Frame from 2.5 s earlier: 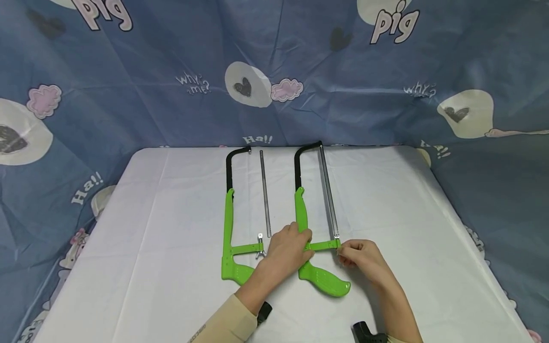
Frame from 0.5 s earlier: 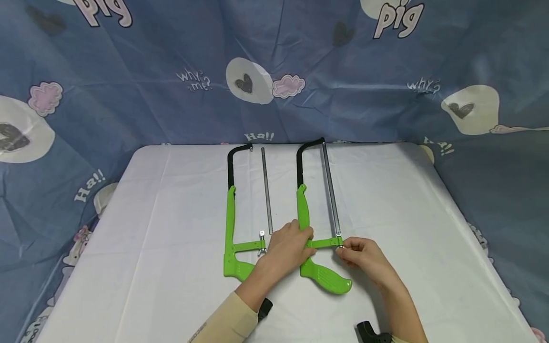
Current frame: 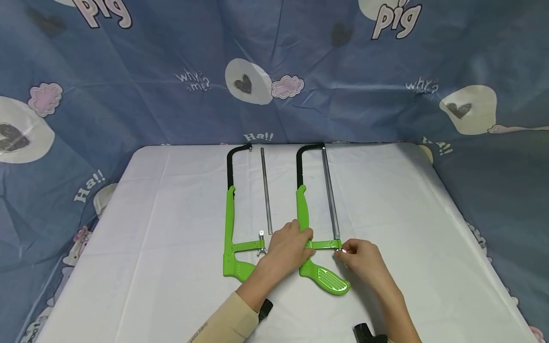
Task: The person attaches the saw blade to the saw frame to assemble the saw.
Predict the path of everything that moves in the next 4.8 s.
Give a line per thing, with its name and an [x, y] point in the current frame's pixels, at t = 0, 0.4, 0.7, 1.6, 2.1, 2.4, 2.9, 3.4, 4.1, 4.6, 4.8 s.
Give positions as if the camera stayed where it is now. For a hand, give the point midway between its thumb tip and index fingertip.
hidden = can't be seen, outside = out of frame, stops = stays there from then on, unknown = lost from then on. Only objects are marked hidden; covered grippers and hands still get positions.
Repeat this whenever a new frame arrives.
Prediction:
left hand: [306, 245] [306, 246] [306, 246] [299, 239] [275, 223] [257, 217] [232, 220] [229, 224] stops
right hand: [333, 255] [332, 253] [332, 251] [328, 238] [314, 230] [297, 228] [279, 227] [265, 228] [264, 228] [268, 229] [262, 228]

